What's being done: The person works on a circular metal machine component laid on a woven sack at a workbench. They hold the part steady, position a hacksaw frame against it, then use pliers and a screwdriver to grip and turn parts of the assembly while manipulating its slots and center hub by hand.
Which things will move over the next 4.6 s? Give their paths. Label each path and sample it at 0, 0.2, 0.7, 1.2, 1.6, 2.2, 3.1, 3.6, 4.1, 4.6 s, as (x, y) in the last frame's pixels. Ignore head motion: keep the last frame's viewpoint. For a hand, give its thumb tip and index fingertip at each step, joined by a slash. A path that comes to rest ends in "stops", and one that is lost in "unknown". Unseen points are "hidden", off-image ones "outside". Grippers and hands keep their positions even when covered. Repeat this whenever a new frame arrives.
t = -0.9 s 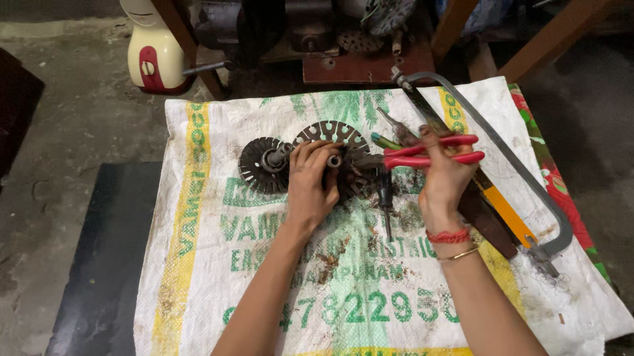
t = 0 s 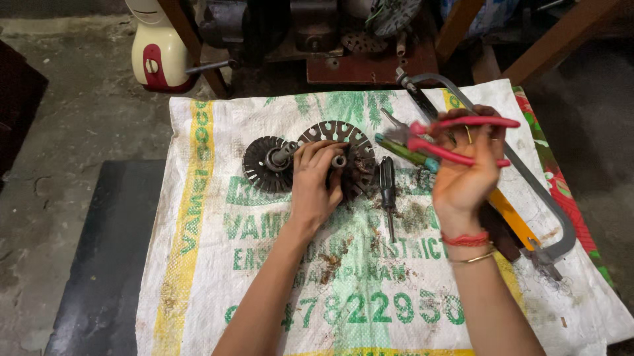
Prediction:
red-handled pliers: (448, 139) (433, 150) (424, 149) (421, 166) (421, 159) (419, 156) (418, 152) (403, 165) (409, 167) (416, 160)
right hand: (490, 128)/(482, 110) (478, 130)/(475, 104) (450, 139)/(463, 88) (452, 130)/(432, 130) (444, 134)/(430, 125) (437, 139)/(430, 127) (431, 155)/(452, 85) (396, 163)/(403, 142) (417, 145)/(415, 138) (437, 143)/(434, 133)

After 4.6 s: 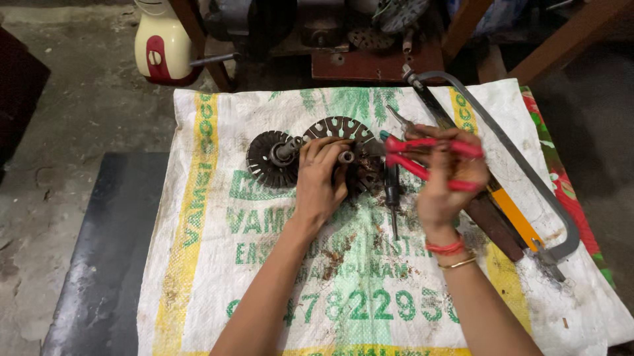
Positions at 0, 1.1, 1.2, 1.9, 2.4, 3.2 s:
red-handled pliers: (421, 157) (413, 157) (411, 163) (428, 155) (449, 151) (412, 159)
right hand: (443, 141)/(440, 130) (427, 149)/(443, 120) (416, 149)/(430, 135) (432, 139)/(460, 129) (474, 139)/(495, 112) (415, 154)/(440, 119)

